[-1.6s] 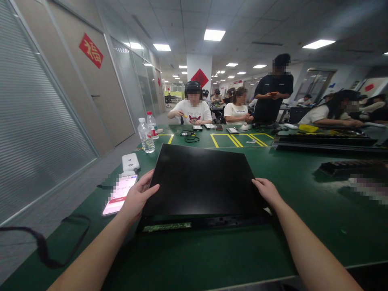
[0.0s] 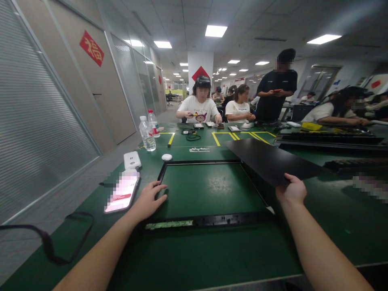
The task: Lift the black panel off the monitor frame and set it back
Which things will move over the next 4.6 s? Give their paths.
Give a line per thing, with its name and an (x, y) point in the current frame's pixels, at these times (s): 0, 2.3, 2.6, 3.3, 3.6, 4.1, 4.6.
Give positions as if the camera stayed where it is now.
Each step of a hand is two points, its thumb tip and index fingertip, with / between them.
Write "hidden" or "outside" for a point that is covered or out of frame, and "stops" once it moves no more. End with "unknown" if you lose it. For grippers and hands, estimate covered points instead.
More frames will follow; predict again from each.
black flat panel: (272, 161) hidden (272, 165) (272, 166) (272, 166) (266, 159) (231, 162)
left hand: (166, 194)/(167, 188) (167, 198)/(168, 190) (167, 198)/(168, 190) (167, 198)/(168, 190) (167, 198)/(168, 190) (167, 196)/(168, 188) (153, 175)/(160, 173)

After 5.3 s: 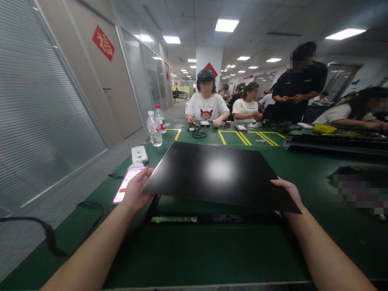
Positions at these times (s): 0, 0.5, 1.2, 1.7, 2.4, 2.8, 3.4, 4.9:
black flat panel: (217, 172) (210, 176) (200, 174) (202, 175) (201, 176) (204, 178) (208, 180) (209, 182)
left hand: (150, 169)/(155, 172) (155, 172)/(160, 163) (151, 172)/(153, 161) (155, 174)/(154, 163) (152, 173)/(151, 163) (158, 176)/(157, 166) (163, 179)/(163, 168) (169, 180)/(165, 170)
right hand: (270, 182)/(265, 173) (263, 184)/(255, 175) (269, 176)/(261, 170) (270, 174)/(264, 173) (269, 173)/(262, 175) (270, 173)/(264, 177) (268, 174)/(265, 178) (262, 182)/(261, 184)

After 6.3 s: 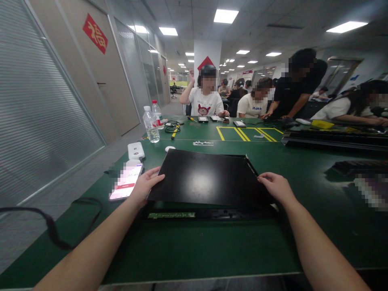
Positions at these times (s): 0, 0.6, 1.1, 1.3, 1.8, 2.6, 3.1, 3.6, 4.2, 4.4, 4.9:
left hand: (166, 177)/(164, 168) (166, 176)/(163, 168) (167, 176)/(164, 168) (168, 180)/(164, 172) (166, 184)/(164, 178) (167, 185)/(165, 179) (167, 185)/(165, 178) (166, 185)/(164, 178) (169, 196)/(171, 181) (165, 207)/(174, 188) (163, 209)/(174, 193)

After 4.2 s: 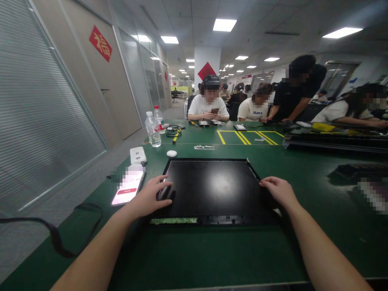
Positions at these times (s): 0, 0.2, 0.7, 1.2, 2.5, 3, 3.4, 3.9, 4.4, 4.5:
left hand: (170, 201)/(172, 186) (166, 213)/(175, 193) (164, 215)/(176, 197) (165, 214)/(175, 202) (161, 187)/(163, 184) (159, 183)/(165, 180) (159, 180)/(161, 174) (164, 183)/(159, 171) (165, 181)/(167, 174) (165, 182)/(168, 174)

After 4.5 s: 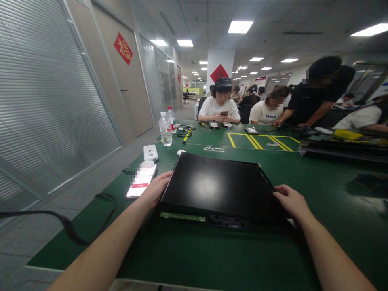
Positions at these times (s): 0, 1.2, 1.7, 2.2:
black flat panel: (220, 184) (221, 178) (235, 181) (274, 163)
left hand: (175, 180)/(178, 172) (177, 177)/(176, 165) (168, 170)/(169, 168) (157, 169)/(146, 156)
right hand: (274, 192)/(273, 191) (275, 183)/(274, 183) (291, 181)/(280, 186) (308, 181)/(301, 177)

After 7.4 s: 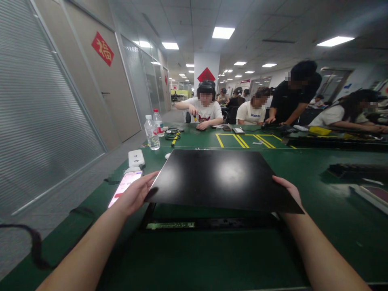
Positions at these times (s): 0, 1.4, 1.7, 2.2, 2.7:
black flat panel: (218, 178) (197, 179) (198, 181) (202, 183) (205, 184)
left hand: (157, 176)/(163, 173) (151, 177)/(153, 166) (154, 178)/(155, 168) (162, 183)/(162, 173) (165, 185)/(165, 176)
right hand: (269, 179)/(266, 177) (258, 183)/(263, 172) stops

